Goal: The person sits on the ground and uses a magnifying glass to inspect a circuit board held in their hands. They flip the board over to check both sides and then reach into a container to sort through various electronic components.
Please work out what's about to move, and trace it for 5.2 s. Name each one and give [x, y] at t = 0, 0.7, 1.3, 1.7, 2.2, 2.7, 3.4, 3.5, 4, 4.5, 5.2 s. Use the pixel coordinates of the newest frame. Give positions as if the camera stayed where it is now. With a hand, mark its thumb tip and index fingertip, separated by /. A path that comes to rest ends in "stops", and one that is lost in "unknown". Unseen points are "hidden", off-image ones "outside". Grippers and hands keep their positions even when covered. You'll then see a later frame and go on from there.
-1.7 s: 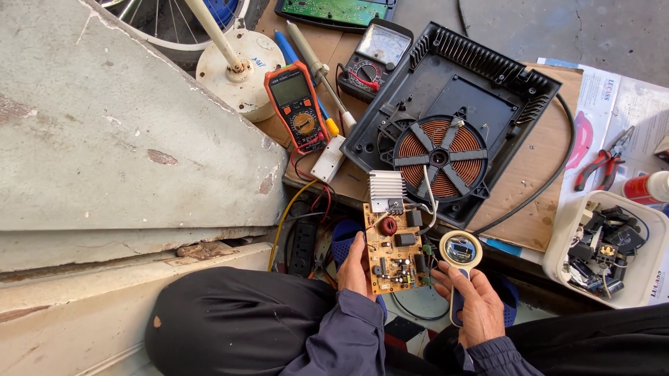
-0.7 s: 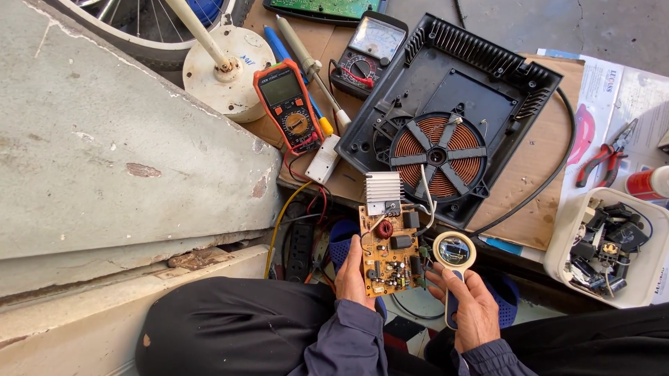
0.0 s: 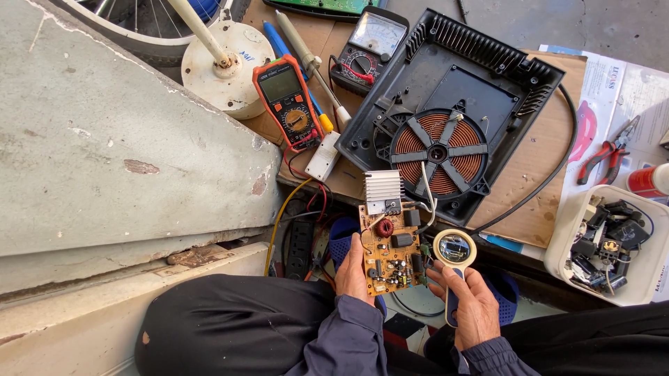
circuit board with silver heatsink: [391, 238] [389, 235] [393, 236] [390, 236] [412, 239] [482, 213] [479, 237] [477, 237] [476, 238] [479, 235] [480, 233]
magnifying glass with cream rim and blue handle: [454, 260] [453, 260] [455, 260] [457, 260] [477, 245] [521, 240] [553, 245] [550, 246] [552, 248] [557, 253] [550, 264]
left hand: [355, 240]/[366, 237] [371, 252]/[358, 245] [375, 255]/[359, 245] [370, 255]/[357, 245] [404, 258]/[384, 238] [489, 260]/[482, 231] [446, 248]/[433, 236] [449, 251]/[437, 238] [443, 250]/[435, 238] [447, 250]/[440, 236] [454, 258]/[424, 245]
right hand: [447, 268]/[449, 257] [447, 268]/[447, 256] [448, 267]/[446, 258] [450, 266]/[449, 256] [466, 259]/[458, 246] [489, 258]/[501, 259] [520, 255]/[524, 258] [517, 255]/[524, 258] [529, 255]/[525, 249] [538, 264]/[533, 255] [547, 277]/[527, 269]

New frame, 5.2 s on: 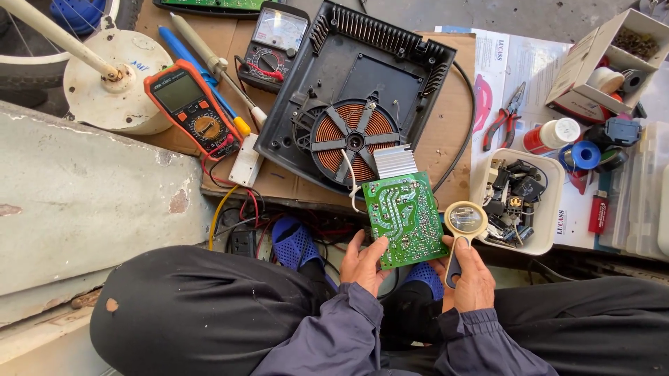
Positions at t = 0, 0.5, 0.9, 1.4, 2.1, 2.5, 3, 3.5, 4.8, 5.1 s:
magnifying glass with cream rim and blue handle: [463, 230] [475, 240] [413, 256] stops
right hand: [461, 242]/[446, 237] [476, 261]/[465, 245] [421, 271]/[407, 268] [417, 272]/[406, 261] [416, 268]/[407, 257] [416, 269]/[407, 256] [414, 270]/[406, 256] stops

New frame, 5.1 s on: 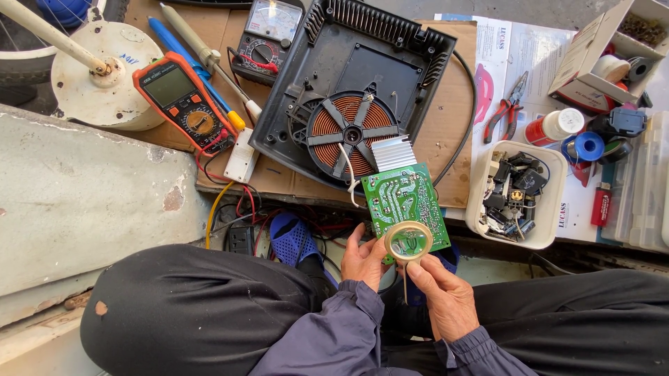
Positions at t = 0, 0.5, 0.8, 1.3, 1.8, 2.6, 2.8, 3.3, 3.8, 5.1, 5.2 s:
left hand: [388, 237]/[363, 224] [389, 237]/[363, 225] [388, 236]/[362, 225] [387, 237]/[363, 225] [386, 237]/[363, 225] [386, 237]/[364, 225] [385, 236]/[364, 225] [388, 239]/[366, 224] [388, 237]/[371, 223] [389, 237]/[377, 221] [390, 237]/[377, 221]

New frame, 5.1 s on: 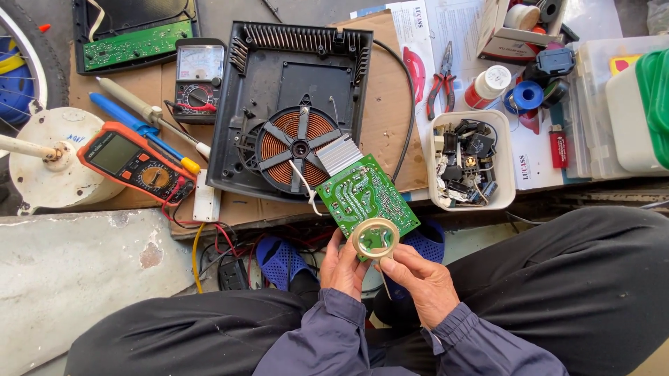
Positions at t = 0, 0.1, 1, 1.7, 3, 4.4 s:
magnifying glass with cream rim and blue handle: [377, 248] [377, 248] [378, 247] [378, 247] [377, 248] [421, 197]
left hand: [354, 237]/[345, 223] [354, 237]/[345, 223] [354, 237]/[346, 223] [354, 237]/[347, 223] [354, 237]/[348, 223] [350, 252]/[317, 232]
right hand: [383, 263]/[376, 250] [382, 265]/[376, 250] [382, 264]/[376, 250] [383, 263]/[376, 248] [382, 265]/[376, 249] [417, 209]/[414, 200]

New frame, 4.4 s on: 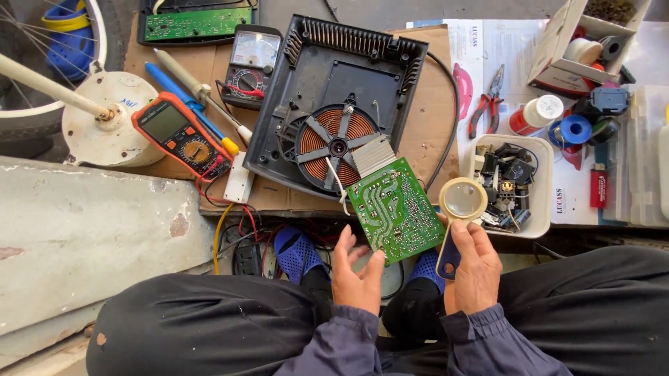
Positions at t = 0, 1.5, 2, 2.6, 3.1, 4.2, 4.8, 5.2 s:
circuit board with silver heatsink: [391, 205] [299, 232] stops
magnifying glass with cream rim and blue handle: [461, 211] [355, 242] [370, 240] [370, 235] [367, 239] [309, 284] stops
left hand: [378, 254]/[346, 229] [305, 279]/[306, 279] [298, 282]/[304, 268] [305, 277]/[293, 273] [307, 280]/[294, 264] [297, 282]/[303, 277] stops
right hand: [456, 222]/[452, 213] [355, 253]/[347, 246] [372, 250]/[360, 249] [373, 245]/[361, 243] [370, 249]/[359, 244] [316, 296]/[308, 299] [318, 295]/[308, 293] [316, 297]/[308, 292]

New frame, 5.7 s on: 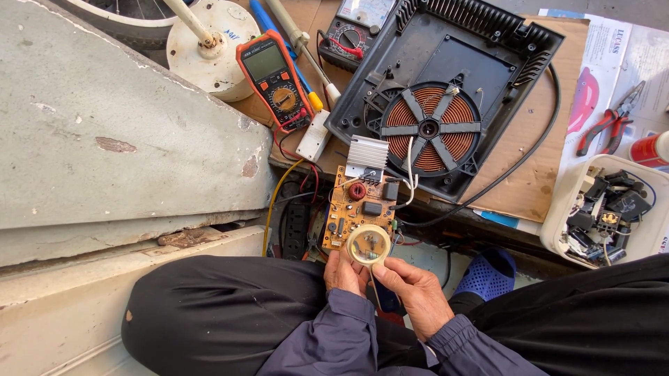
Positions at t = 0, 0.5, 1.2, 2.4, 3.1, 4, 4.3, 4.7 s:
magnifying glass with cream rim and blue handle: [371, 255] [371, 255] [371, 256] [433, 225] [425, 224] stops
left hand: [345, 247]/[353, 245] [348, 247]/[353, 246] [346, 247]/[352, 243] [351, 243]/[348, 241] [353, 242]/[351, 239] [354, 241]/[343, 236] [352, 241]/[341, 236] [353, 240]/[337, 237]
right hand: [376, 269]/[366, 260] [376, 271]/[367, 261] [375, 271]/[367, 259] [429, 238]/[423, 228] [427, 237]/[416, 226] [430, 233]/[420, 223] stops

